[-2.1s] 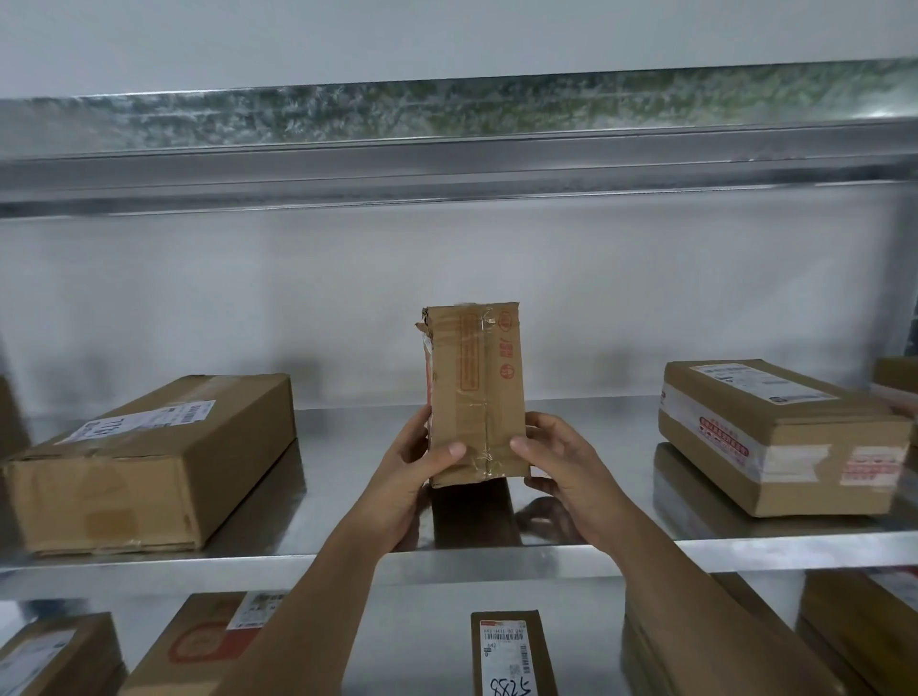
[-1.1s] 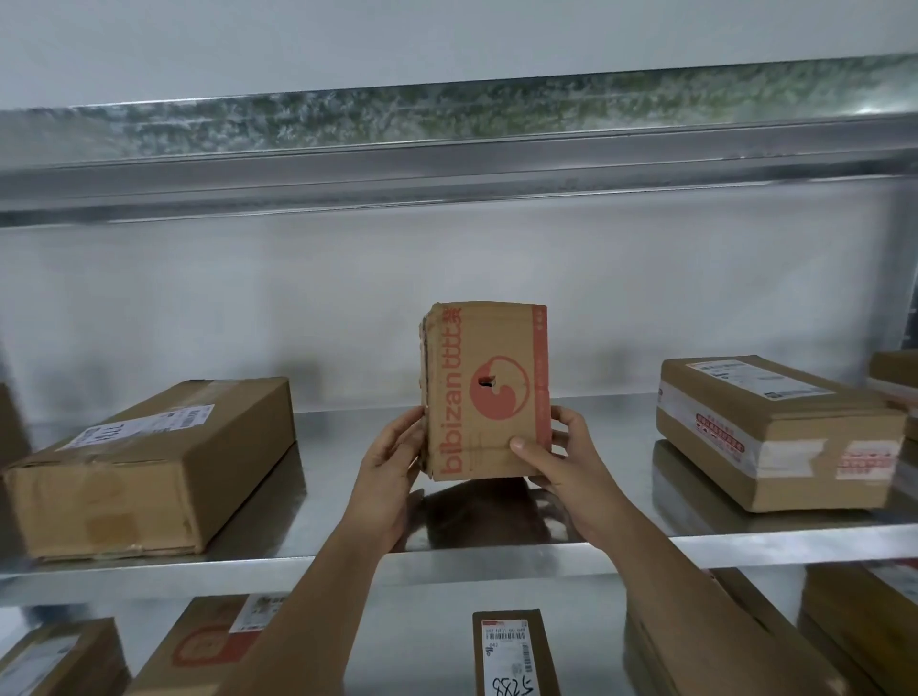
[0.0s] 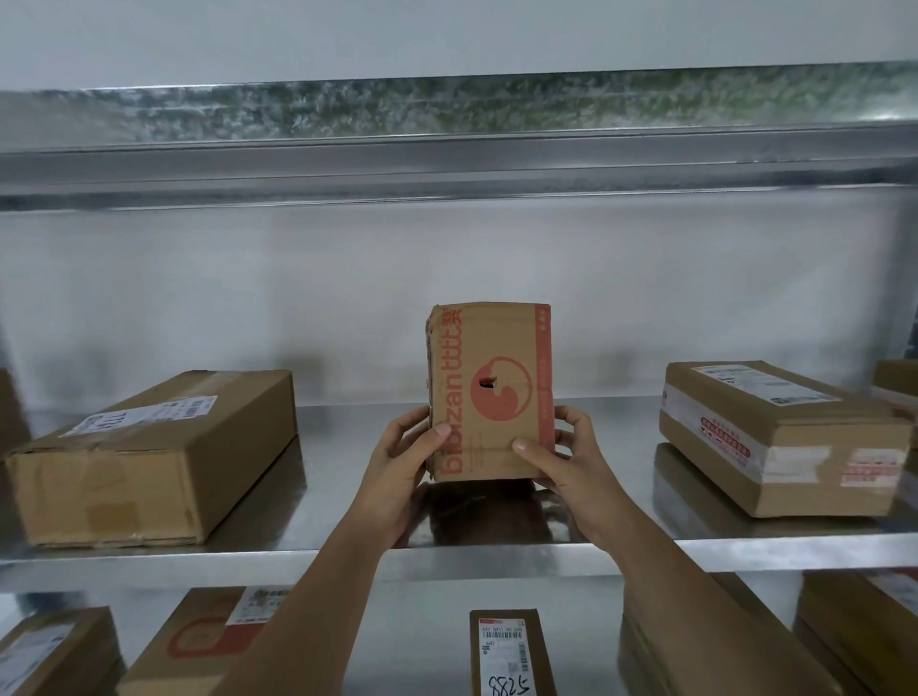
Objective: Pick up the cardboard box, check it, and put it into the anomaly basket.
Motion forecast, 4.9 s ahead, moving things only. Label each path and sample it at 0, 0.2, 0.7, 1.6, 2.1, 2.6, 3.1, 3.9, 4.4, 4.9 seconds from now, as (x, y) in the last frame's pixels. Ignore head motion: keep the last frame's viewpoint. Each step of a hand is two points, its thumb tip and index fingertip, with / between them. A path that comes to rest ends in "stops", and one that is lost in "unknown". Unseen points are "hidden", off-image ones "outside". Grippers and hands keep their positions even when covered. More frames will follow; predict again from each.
cardboard box with red printed logo: (491, 392) (491, 391) (491, 391) (486, 370) (503, 386) (493, 426) (486, 448) (537, 453) outside outside
left hand: (448, 427)/(440, 410) (448, 426)/(440, 408) (449, 431)/(439, 411) (426, 410)/(459, 412) (454, 405)/(441, 369) (427, 378)/(466, 401) (410, 408)/(466, 429) (449, 405)/(506, 423) outside outside
right hand: (514, 437)/(542, 408) (514, 437)/(541, 408) (514, 436)/(541, 407) (534, 401)/(505, 403) (546, 377)/(519, 390) (517, 388)/(512, 417) (537, 415)/(499, 432) (616, 411)/(576, 438) outside outside

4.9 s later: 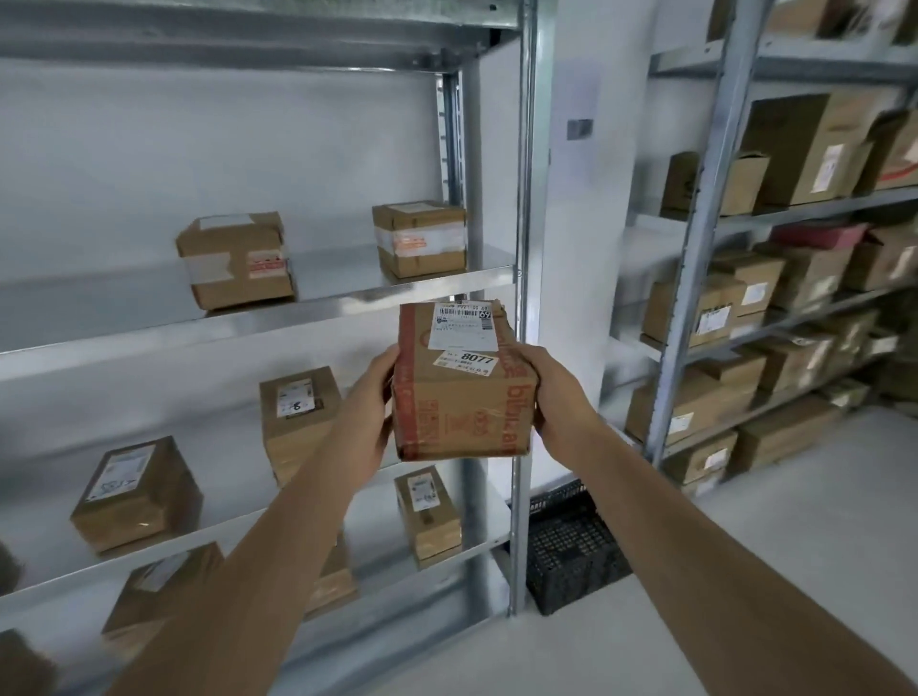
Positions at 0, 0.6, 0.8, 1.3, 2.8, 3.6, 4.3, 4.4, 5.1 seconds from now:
cardboard box with red printed logo: (463, 379) (688, 313) (718, 312) (652, 333) (554, 534) (550, 532) (596, 475) (596, 475) hidden
left hand: (398, 346)/(426, 356) (590, 312)/(598, 325) (619, 323)/(630, 328) (609, 367)/(612, 355) (544, 534)/(545, 539) (539, 529)/(537, 529) (579, 375)/(567, 370) (587, 360)/(574, 353) (451, 310)/(426, 299)
right hand: (514, 347)/(496, 362) (672, 309)/(658, 316) (693, 312)/(678, 319) (651, 346)/(641, 340) (559, 537)/(557, 529) (552, 529)/(545, 529) (598, 356)/(591, 355) (609, 332)/(601, 331) (507, 256)/(489, 254)

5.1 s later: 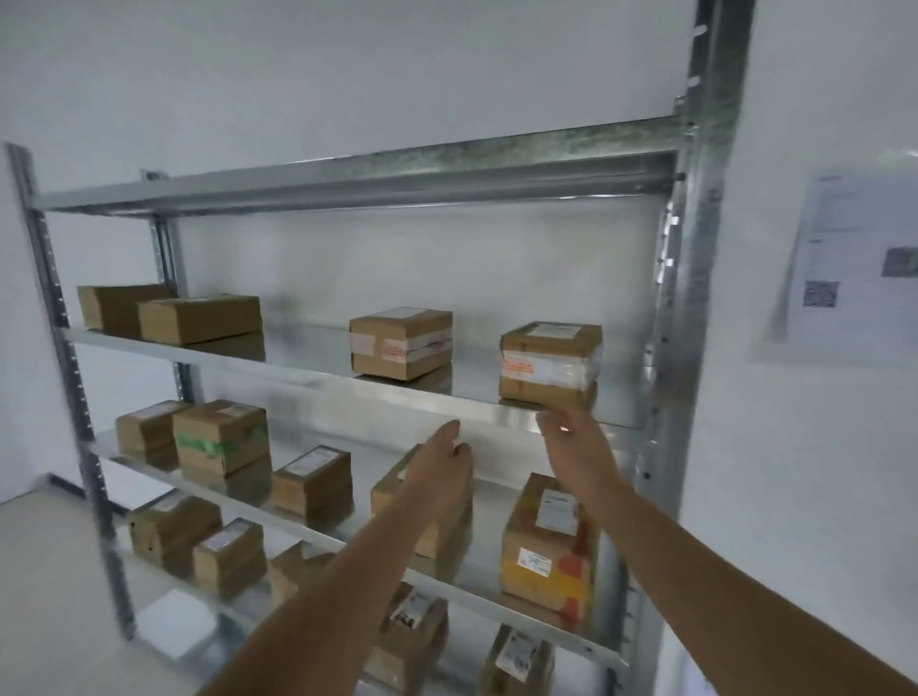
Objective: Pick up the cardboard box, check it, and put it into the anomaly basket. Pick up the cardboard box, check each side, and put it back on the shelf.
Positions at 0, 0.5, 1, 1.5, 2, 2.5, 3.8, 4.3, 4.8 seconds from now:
cardboard box with red-and-white tape: (402, 343) (402, 343) (405, 344) (426, 326) (420, 325) stops
left hand: (461, 442)/(458, 421) (336, 322)/(347, 326) (361, 307)/(371, 331) (356, 340)/(369, 327) (353, 344)/(366, 326) (346, 343)/(366, 325) (351, 322)/(367, 315) (358, 338)/(374, 321) (355, 342)/(373, 324)
right hand: (544, 408)/(540, 398) (421, 314)/(412, 327) (392, 310)/(400, 332) (398, 335)/(412, 325) (378, 329)/(406, 322) (384, 332)/(407, 321) (375, 330)/(404, 325) (377, 331)/(405, 326) (392, 324)/(404, 323)

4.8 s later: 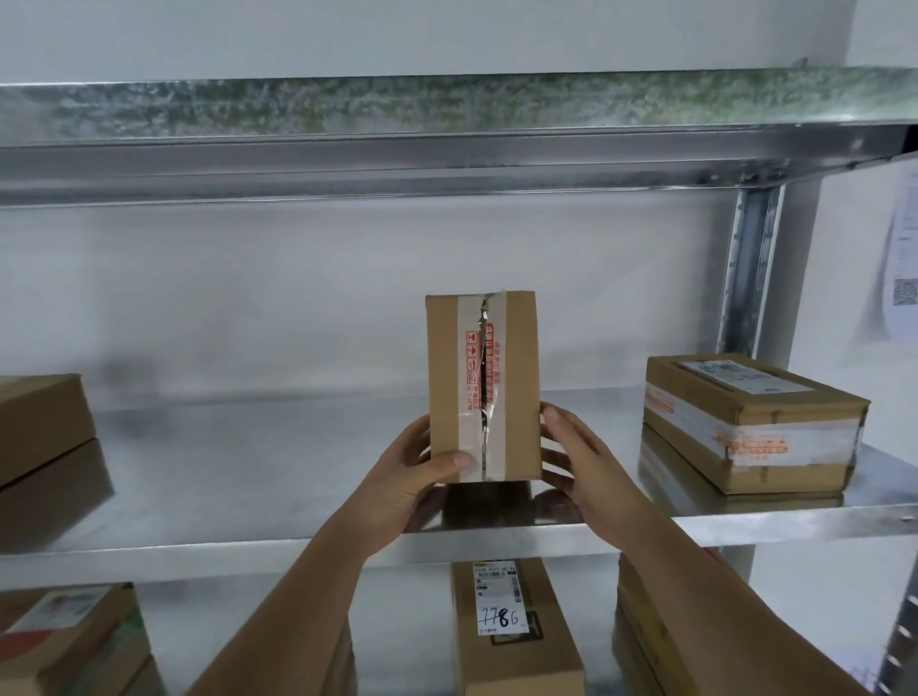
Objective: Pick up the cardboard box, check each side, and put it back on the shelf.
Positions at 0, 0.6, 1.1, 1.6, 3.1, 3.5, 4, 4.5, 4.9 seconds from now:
left hand: (470, 464)/(462, 415) (439, 443)/(428, 407) (454, 434)/(454, 413) (452, 437)/(456, 417) (442, 425)/(449, 405) (468, 454)/(458, 407) (468, 454)/(458, 408) (460, 459)/(442, 399) (448, 445)/(450, 402)
right hand: (540, 416)/(528, 405) (536, 429)/(549, 411) (521, 432)/(533, 402) (519, 434)/(534, 403) (519, 438)/(529, 412) (514, 435)/(529, 401) (515, 436)/(527, 402) (526, 426)/(522, 406) (518, 440)/(517, 406)

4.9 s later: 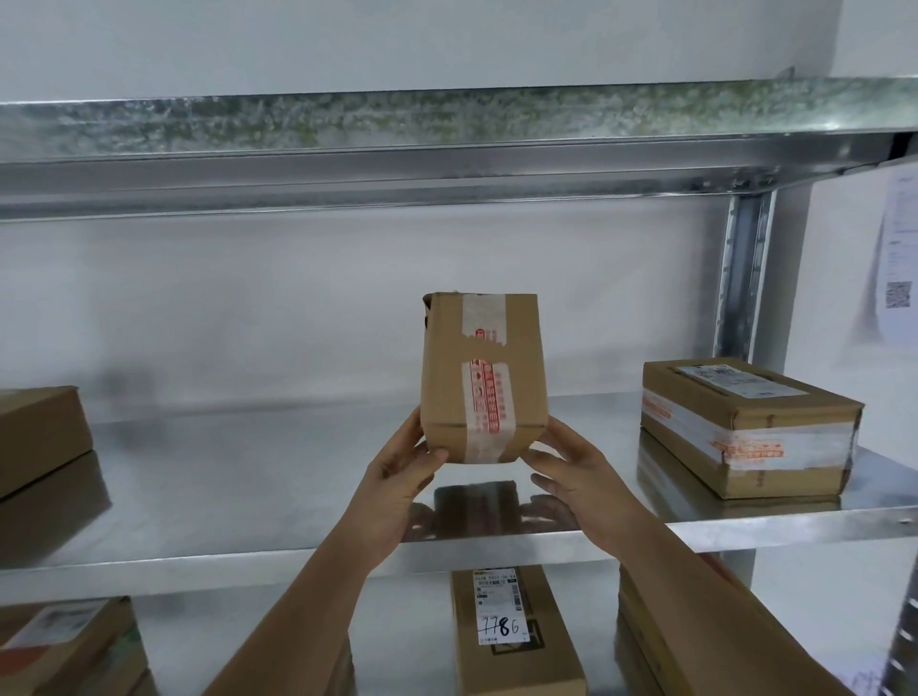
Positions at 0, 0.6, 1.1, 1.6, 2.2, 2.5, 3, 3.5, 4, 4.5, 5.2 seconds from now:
cardboard box with red-and-white tape: (483, 379) (488, 389) (489, 388) (481, 383) (504, 355) (500, 369) (501, 375) (505, 412) (504, 448) stops
left hand: (445, 453)/(447, 411) (456, 465)/(450, 416) (450, 465)/(449, 418) (454, 431)/(443, 393) (432, 332)/(458, 330) (428, 348)/(451, 342) (431, 347)/(449, 346) (434, 409)/(442, 392) (463, 388)/(486, 405) (486, 401)/(487, 417) (487, 414)/(486, 424)
right hand: (515, 447)/(514, 414) (521, 461)/(519, 418) (521, 464)/(521, 419) (525, 419)/(516, 395) (563, 328)/(520, 340) (556, 345)/(521, 353) (555, 357)/(525, 357) (529, 370)/(523, 345) (505, 396)/(538, 362) (502, 403)/(513, 415) (507, 411)/(513, 420)

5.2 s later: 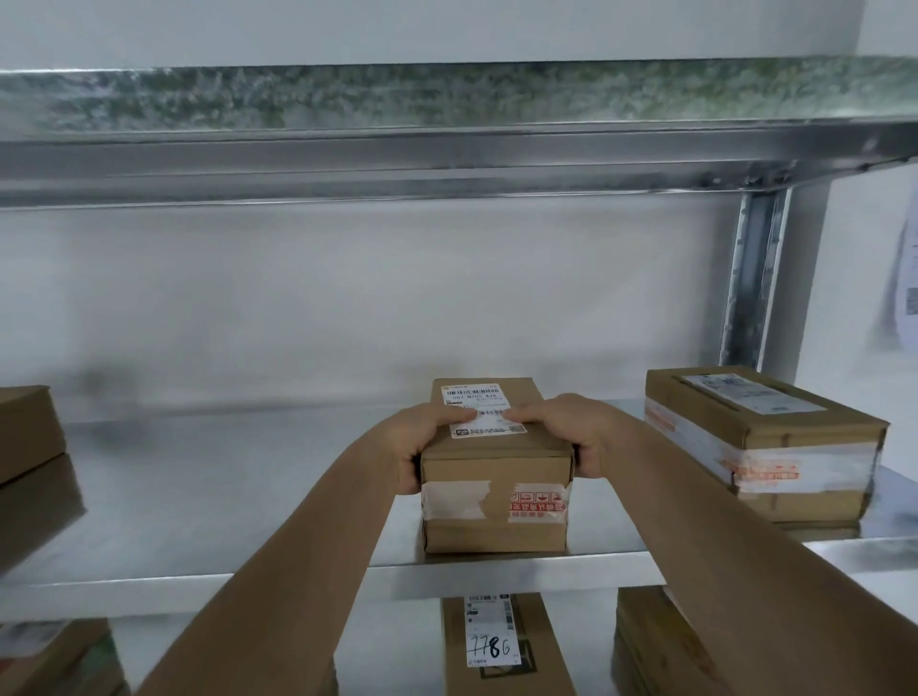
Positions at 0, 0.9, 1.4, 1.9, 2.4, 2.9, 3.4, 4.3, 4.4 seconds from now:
cardboard box with red-and-white tape: (495, 466) (509, 451) (492, 460) (492, 461) (494, 459) (489, 458) (509, 457) (505, 470) (505, 470)
left hand: (477, 425)/(476, 435) (460, 376)/(473, 420) (473, 382)/(479, 397) (475, 389)/(491, 406) (474, 397)/(488, 406) (459, 382)/(481, 400) (435, 388)/(453, 425) (485, 418)/(486, 432) (485, 420)/(484, 432)
right hand: (498, 422)/(505, 431) (514, 373)/(526, 392) (498, 391)/(504, 403) (492, 394)/(497, 410) (496, 402)/(499, 413) (507, 375)/(496, 407) (518, 393)/(533, 412) (503, 416)/(510, 424) (505, 418)/(511, 427)

